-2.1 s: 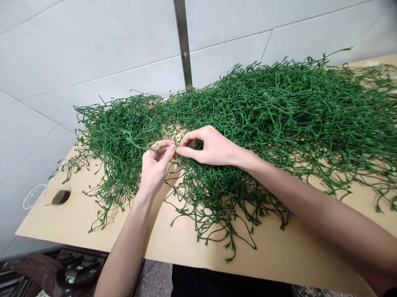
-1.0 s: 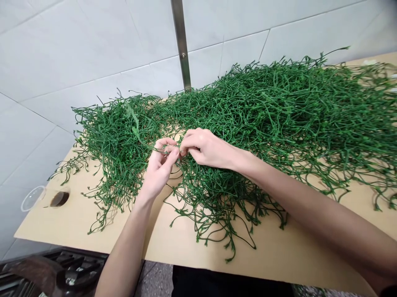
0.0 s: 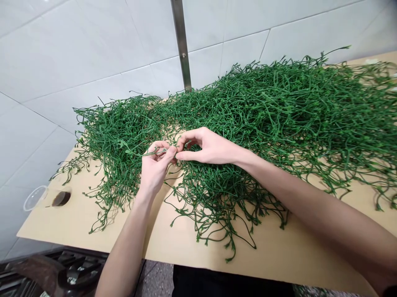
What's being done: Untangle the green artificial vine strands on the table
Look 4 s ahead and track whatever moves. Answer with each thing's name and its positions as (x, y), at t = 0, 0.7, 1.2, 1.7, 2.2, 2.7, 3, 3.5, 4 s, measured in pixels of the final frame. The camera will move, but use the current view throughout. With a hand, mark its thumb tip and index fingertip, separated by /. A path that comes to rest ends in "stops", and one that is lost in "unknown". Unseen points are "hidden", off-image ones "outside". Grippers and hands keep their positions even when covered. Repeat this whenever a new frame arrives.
green artificial vine strand: (143, 154) (148, 149) (151, 151) (156, 148) (157, 148) (161, 149) (162, 142) (151, 142) (143, 151)
left hand: (178, 148)/(169, 149) (186, 154)/(179, 152) (182, 155)/(184, 162) (182, 156)/(184, 161) (178, 161)/(182, 165) (179, 165)/(173, 172) (177, 164)/(177, 169) (178, 158)/(183, 160) (182, 162)/(184, 164)
right hand: (178, 159)/(177, 155) (179, 152)/(182, 154) (182, 158)/(185, 158) (182, 157)/(181, 159) (186, 161)/(194, 164) (184, 167)/(196, 167) (187, 163)/(190, 169) (175, 163)/(193, 163) (180, 152)/(186, 163)

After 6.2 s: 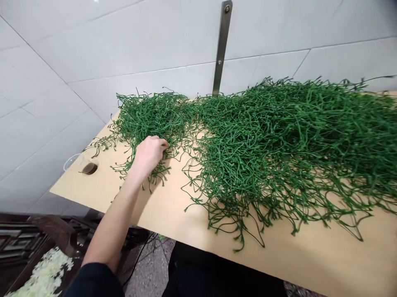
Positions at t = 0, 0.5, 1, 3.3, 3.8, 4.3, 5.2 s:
green artificial vine strand: (163, 153) (153, 150) (163, 150) hidden (200, 113) (213, 121) (210, 121)
left hand: (165, 145)/(167, 147) (162, 127)/(160, 125) (168, 152)/(165, 138) (137, 115)/(112, 80) (204, 124)/(194, 106) (200, 133)/(197, 135) (205, 137)/(201, 126)

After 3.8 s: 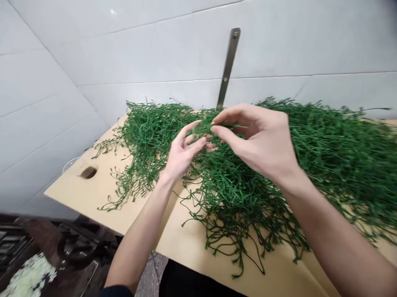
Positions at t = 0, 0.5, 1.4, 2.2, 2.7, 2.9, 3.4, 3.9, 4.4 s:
green artificial vine strand: (206, 130) (218, 138) (215, 138) (208, 146) (206, 149) (205, 151) (209, 150) (212, 153) (212, 153)
left hand: (209, 141)/(200, 122) (204, 147)/(201, 149) (209, 153)/(206, 142) (207, 149)/(198, 145) (204, 151)/(207, 147) (211, 157)/(210, 146) (213, 156)/(213, 150) (209, 150)/(213, 152) (214, 158)/(213, 155)
right hand: (220, 129)/(214, 126) (244, 129)/(239, 128) (227, 137)/(225, 135) (209, 155)/(208, 162) (209, 154)/(209, 155) (208, 151)/(209, 155) (212, 157)/(213, 163) (217, 156)/(221, 166) (217, 159)/(218, 167)

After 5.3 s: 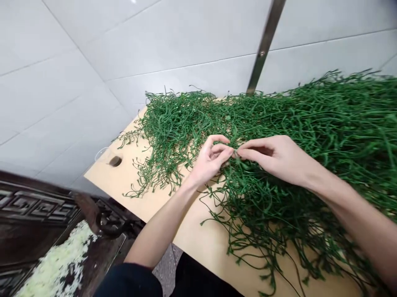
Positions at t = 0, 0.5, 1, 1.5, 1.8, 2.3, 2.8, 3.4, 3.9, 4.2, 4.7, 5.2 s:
green artificial vine strand: (233, 150) (237, 151) (242, 149) (240, 146) (245, 149) (247, 150) (243, 145) (246, 149) (252, 152) (251, 153) (248, 154) (238, 146)
left hand: (238, 149)/(227, 144) (240, 150)/(235, 154) (245, 153)/(242, 162) (242, 150)/(237, 158) (245, 154)/(242, 164) (248, 152)/(241, 162) (243, 150)/(236, 158) (245, 154)/(240, 163) (252, 159)/(244, 168) (256, 160)/(246, 170) (258, 160)/(239, 165) (243, 146)/(238, 150)

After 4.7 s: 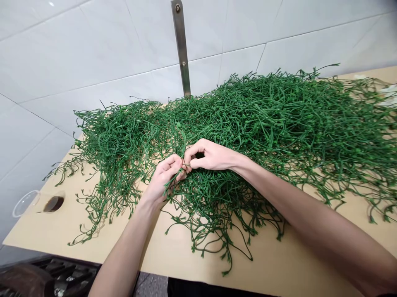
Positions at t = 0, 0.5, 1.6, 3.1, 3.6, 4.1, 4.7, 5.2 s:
green artificial vine strand: (182, 157) (172, 152) (178, 154) (162, 147) (166, 147) (167, 147) (156, 143) (161, 143)
left hand: (187, 161)/(179, 169) (174, 152)/(175, 155) (183, 163)/(181, 157) (174, 154)/(171, 156) (180, 159)/(174, 156) (181, 157)/(175, 162) (168, 150)/(165, 152) (174, 153)/(173, 152)
right hand: (190, 166)/(189, 173) (189, 152)/(188, 162) (183, 156)/(190, 164) (190, 156)/(185, 164) (175, 165)/(178, 165) (180, 160)/(188, 169) (179, 153)/(183, 163) (176, 156)/(174, 163)

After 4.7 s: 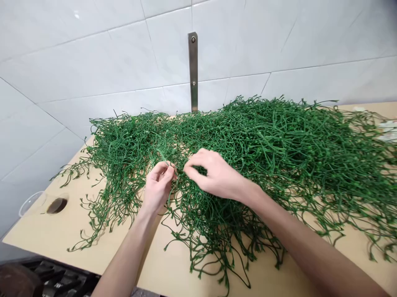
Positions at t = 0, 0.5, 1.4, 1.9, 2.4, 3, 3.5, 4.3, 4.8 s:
green artificial vine strand: (165, 158) (170, 158) (172, 163) stops
left hand: (176, 167)/(173, 167) (181, 169)/(180, 167) (183, 174)/(184, 176) (181, 173)/(182, 175) (182, 173)/(181, 178) (185, 173)/(183, 177) (187, 174)/(184, 178) (187, 172)/(182, 175) (185, 173)/(180, 173)
right hand: (187, 170)/(189, 180) (183, 172)/(180, 178) (190, 175)/(200, 182) (189, 173)/(196, 185) (188, 175)/(192, 184) (188, 175)/(197, 185) (191, 177)/(193, 188) (195, 178)/(205, 185) (181, 178)/(192, 187)

